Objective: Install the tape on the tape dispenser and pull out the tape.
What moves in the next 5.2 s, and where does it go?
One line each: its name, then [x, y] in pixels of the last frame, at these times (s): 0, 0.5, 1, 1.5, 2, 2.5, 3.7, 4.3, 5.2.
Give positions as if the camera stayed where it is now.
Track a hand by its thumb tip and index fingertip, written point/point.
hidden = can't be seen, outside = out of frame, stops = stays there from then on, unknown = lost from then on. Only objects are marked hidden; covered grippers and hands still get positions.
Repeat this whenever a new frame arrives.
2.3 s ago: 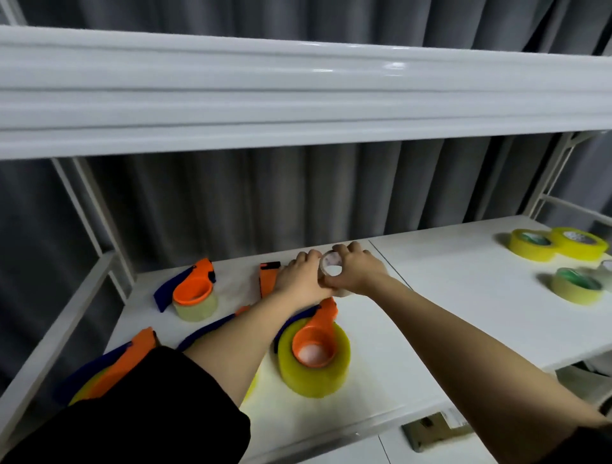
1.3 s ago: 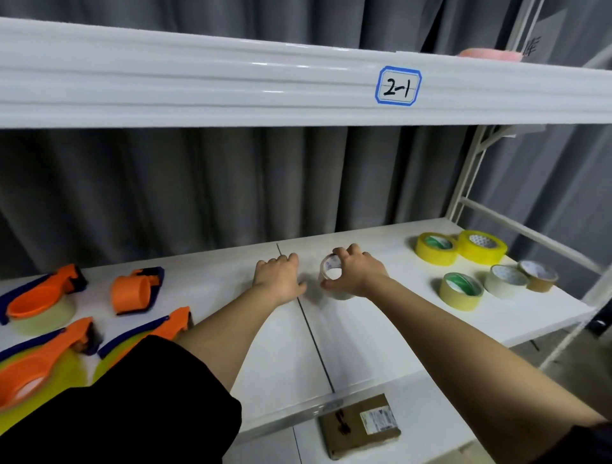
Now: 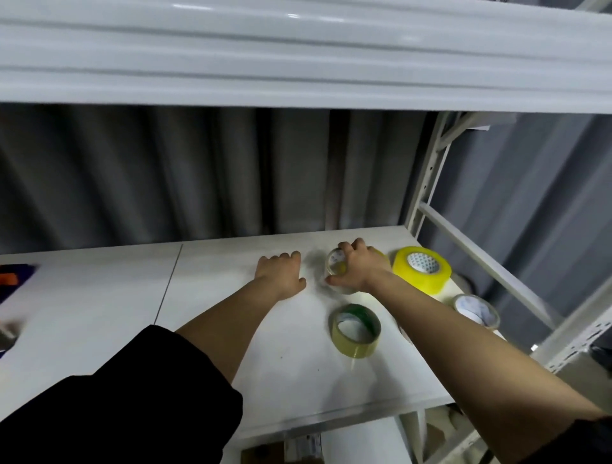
small clear tape roll: [339, 269] [379, 252] [390, 240] [397, 224] [368, 254] [363, 272] [369, 268] stops
large yellow tape roll with green core: [384, 258] [384, 258] [365, 262] [355, 250] [337, 241] [340, 248] [322, 258] [226, 262] [59, 267]
left hand: [302, 274]/[295, 256] [361, 270]/[346, 252] [384, 281]/[372, 267] [374, 254]/[362, 244] [345, 238]/[338, 236] [342, 232]/[339, 238] [321, 253]/[331, 250] [177, 273]/[178, 271] outside
right hand: [324, 276]/[341, 242] [374, 261]/[381, 228] [386, 247]/[389, 220] [393, 229]/[398, 203] [366, 260]/[368, 234] [358, 276]/[363, 249] [322, 249]/[314, 254] [216, 251]/[217, 252] [36, 255]/[35, 257]

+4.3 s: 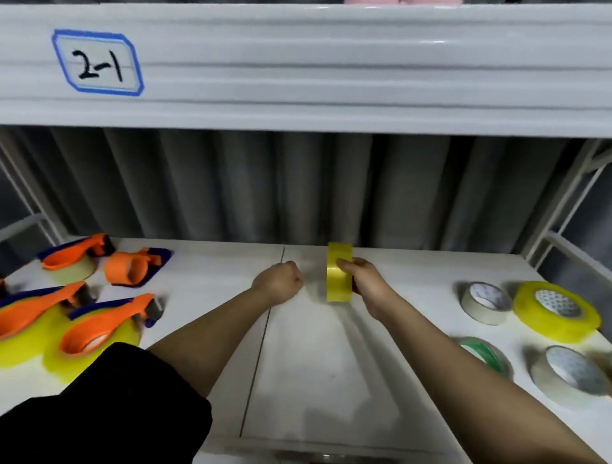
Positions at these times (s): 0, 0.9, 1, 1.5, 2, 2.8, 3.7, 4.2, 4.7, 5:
large yellow tape roll with green core: [339, 272] [196, 258] [176, 255] [135, 248] [120, 245] [95, 241] outside outside outside outside
orange and blue tape dispenser: [136, 267] [147, 256] [139, 260] [112, 266] [112, 266] [102, 254] outside outside outside outside
left hand: [297, 276]/[295, 274] [129, 258]/[127, 251] [113, 255]/[112, 248] [84, 246]/[88, 237] [94, 261]/[96, 257] [97, 239]/[112, 236] outside outside outside outside
right hand: [336, 260]/[334, 261] [195, 246]/[194, 247] [176, 242]/[176, 245] [127, 231]/[152, 236] [121, 230]/[131, 235] [98, 228]/[109, 229] outside/[17, 229] outside/[1, 221] outside outside

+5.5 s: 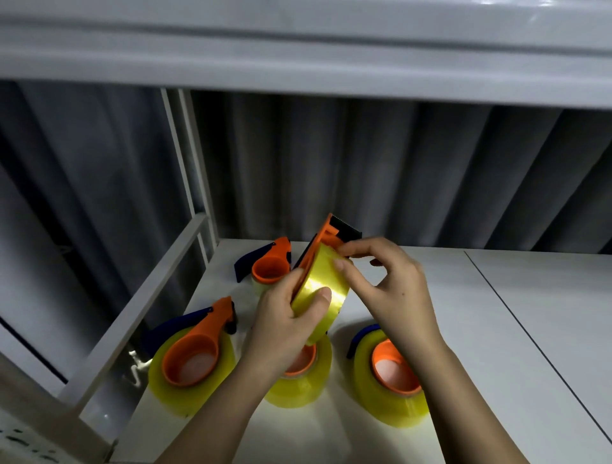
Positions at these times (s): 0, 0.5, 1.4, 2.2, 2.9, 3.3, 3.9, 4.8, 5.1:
large yellow tape roll with green core: [320, 293] [322, 307] [320, 330] [314, 325] [309, 323] [317, 315] [323, 316] [318, 328] [312, 328]
orange and blue tape dispenser: [322, 254] [335, 268] [347, 295] [354, 291] [352, 289] [347, 274] [349, 274] [352, 289] [344, 282]
left hand: [330, 288]/[331, 283] [333, 293]/[339, 295] [332, 288]/[314, 310] [329, 281]/[315, 303] [319, 276]/[317, 290] [328, 278]/[298, 303] [328, 284]/[302, 312] [321, 291]/[315, 303] [306, 283]/[314, 298]
right hand: [336, 257]/[339, 253] [359, 246]/[361, 258] [370, 252]/[375, 262] [370, 240]/[375, 251] [381, 239]/[381, 248] [391, 238]/[389, 248] [401, 252]/[403, 261] [364, 232]/[365, 236] [371, 233]/[372, 234]

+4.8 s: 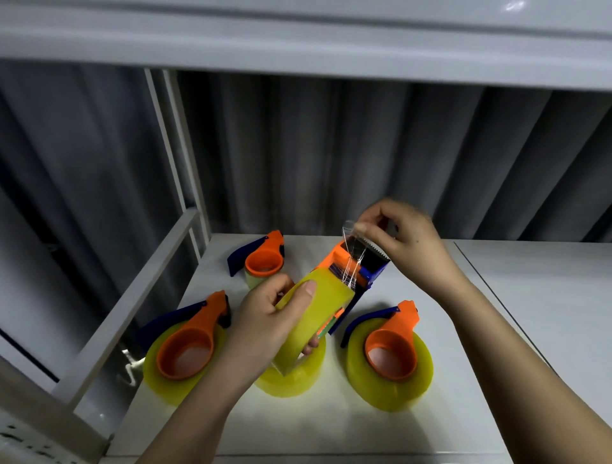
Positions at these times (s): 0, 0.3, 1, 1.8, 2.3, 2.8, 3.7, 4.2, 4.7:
large yellow tape roll with green core: [312, 317] [306, 316] [311, 323] [315, 337] [312, 331] [321, 334] [340, 338] [363, 343] [381, 340]
orange and blue tape dispenser: [344, 277] [337, 271] [339, 279] [343, 286] [345, 284] [349, 287] [368, 292] [388, 296] [401, 295]
left hand: [314, 280]/[309, 293] [299, 272]/[307, 287] [338, 300]/[311, 304] [334, 299]/[340, 316] [324, 310]/[336, 322] [333, 295]/[342, 319] [354, 298]/[354, 322] [378, 303]/[372, 327] [396, 304]/[387, 326]
right hand: [356, 222]/[357, 226] [363, 222]/[364, 224] [380, 235]/[375, 244] [367, 226]/[372, 237] [377, 223]/[379, 233] [386, 233]/[387, 241] [410, 240]/[405, 231] [446, 237]/[429, 262] [426, 256]/[433, 242]

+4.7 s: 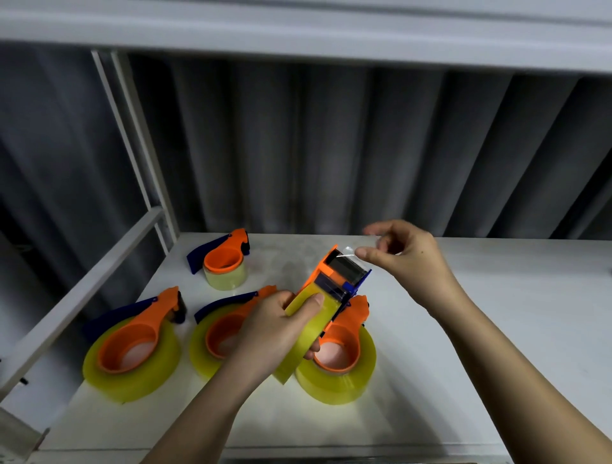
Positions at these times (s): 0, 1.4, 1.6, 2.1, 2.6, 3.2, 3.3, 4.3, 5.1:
large yellow tape roll with green core: [306, 330] [308, 338] [324, 343] [411, 355] [428, 378] stops
orange and blue tape dispenser: [333, 286] [339, 293] [353, 296] [428, 307] [429, 332] [437, 333] stops
left hand: [322, 294]/[317, 317] [320, 302]/[326, 320] [335, 313]/[335, 323] [434, 317]/[426, 323] [433, 362]/[435, 373] [452, 294]/[434, 291] [450, 293]/[434, 297] [440, 284]/[440, 287] [439, 273]/[439, 283]
right hand: [355, 247]/[362, 234] [366, 245]/[379, 247] [374, 254]/[391, 250] [431, 250]/[439, 253] [426, 281]/[446, 277] [429, 287]/[442, 284] [430, 286]/[443, 281] [454, 262]/[452, 282] [455, 274]/[453, 279]

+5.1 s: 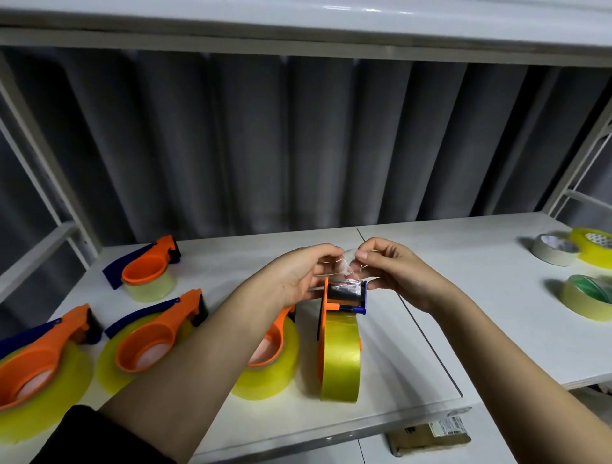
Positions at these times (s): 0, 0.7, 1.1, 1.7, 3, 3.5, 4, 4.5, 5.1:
left hand: [345, 254]/[345, 263] [349, 243]/[345, 255] [351, 252]/[350, 253] [349, 253]/[349, 252] [349, 246]/[351, 248] [349, 247]/[353, 250] [345, 248]/[348, 244] [343, 247]/[345, 249] [336, 250]/[341, 253]
right hand: [355, 252]/[355, 258] [356, 253]/[355, 255] [358, 249]/[349, 252] [359, 251]/[356, 255] [350, 245]/[346, 249] [344, 245]/[340, 255] [340, 243]/[327, 245] [342, 248]/[334, 237] [338, 251]/[339, 243]

